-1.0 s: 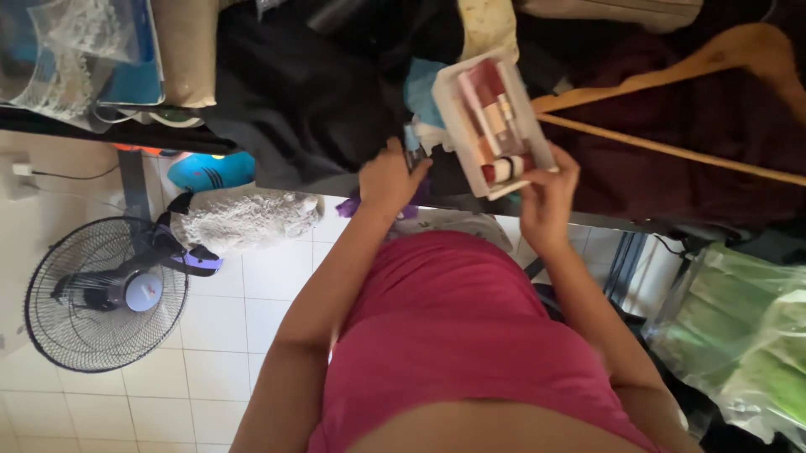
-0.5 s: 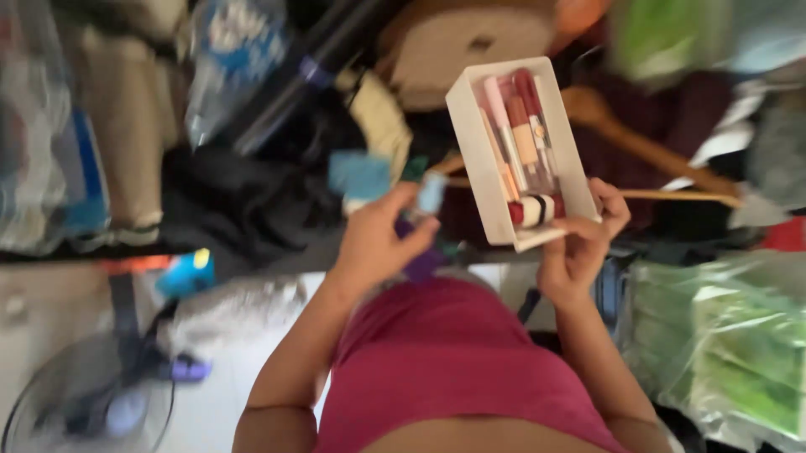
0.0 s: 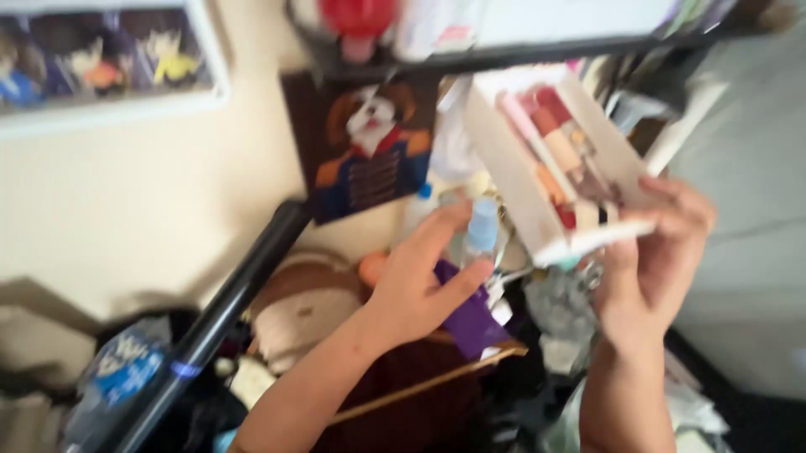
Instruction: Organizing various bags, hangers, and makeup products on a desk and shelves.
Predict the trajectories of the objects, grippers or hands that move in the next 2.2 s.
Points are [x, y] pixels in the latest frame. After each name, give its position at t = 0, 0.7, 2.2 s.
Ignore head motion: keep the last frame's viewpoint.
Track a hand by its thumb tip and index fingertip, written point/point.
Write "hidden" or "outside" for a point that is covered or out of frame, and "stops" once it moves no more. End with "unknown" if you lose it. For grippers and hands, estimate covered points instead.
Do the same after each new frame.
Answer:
white plastic drawer with makeup: [557, 161] outside hidden
small spray bottle with light blue cap: [480, 239] [556, 113] hidden
purple bag with percent sign: [469, 315] [558, 212] [462, 368]
left hand: [488, 269]/[481, 221] [576, 142]/[559, 93] [479, 301]/[481, 301]
right hand: [620, 232]/[636, 224] [661, 20]/outside [485, 277]/[500, 270]

